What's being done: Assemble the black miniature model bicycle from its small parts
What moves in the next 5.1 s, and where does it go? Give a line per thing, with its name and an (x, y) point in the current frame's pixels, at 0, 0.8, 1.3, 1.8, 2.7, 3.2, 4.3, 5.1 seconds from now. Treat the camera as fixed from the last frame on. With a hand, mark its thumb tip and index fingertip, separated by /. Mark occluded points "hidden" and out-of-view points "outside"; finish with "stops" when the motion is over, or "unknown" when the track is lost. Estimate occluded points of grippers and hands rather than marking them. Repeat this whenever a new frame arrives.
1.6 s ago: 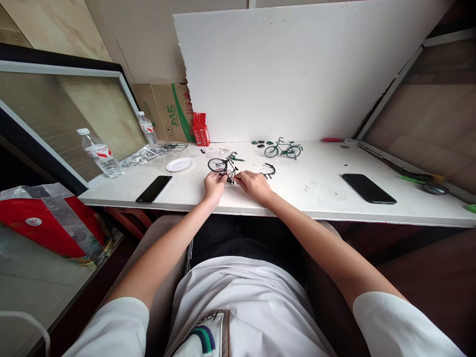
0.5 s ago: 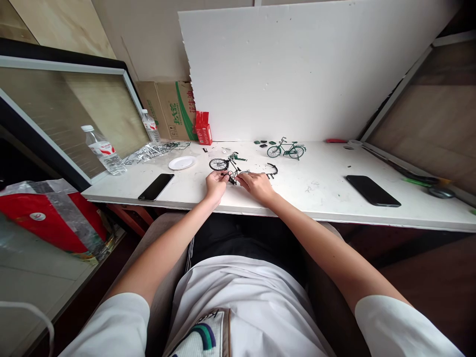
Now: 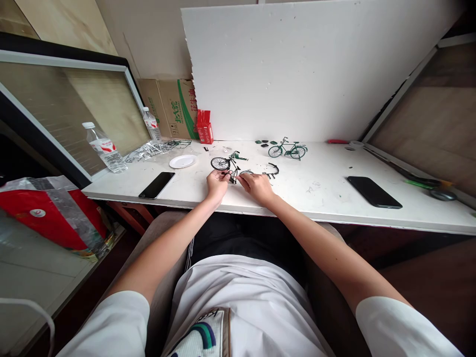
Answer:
right hand: (237, 177)/(242, 182) (237, 176)/(241, 179) (238, 181)/(238, 182) (235, 181)/(239, 184) (233, 178)/(239, 178) (237, 176)/(236, 175) stops

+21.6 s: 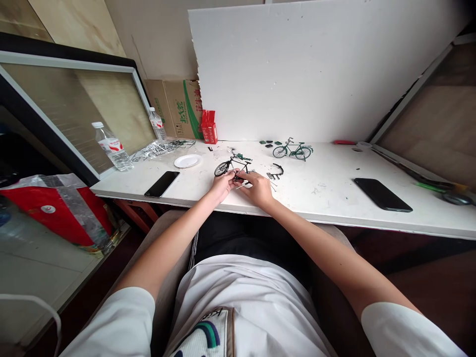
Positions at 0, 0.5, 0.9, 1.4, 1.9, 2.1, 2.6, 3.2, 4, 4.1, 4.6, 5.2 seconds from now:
right hand: (238, 182)/(236, 175) (237, 181)/(245, 177) (234, 182)/(244, 173) (236, 181)/(247, 169) (261, 164)/(259, 165) (258, 165)/(257, 165) (258, 166)/(252, 168) (236, 183)/(237, 171) stops

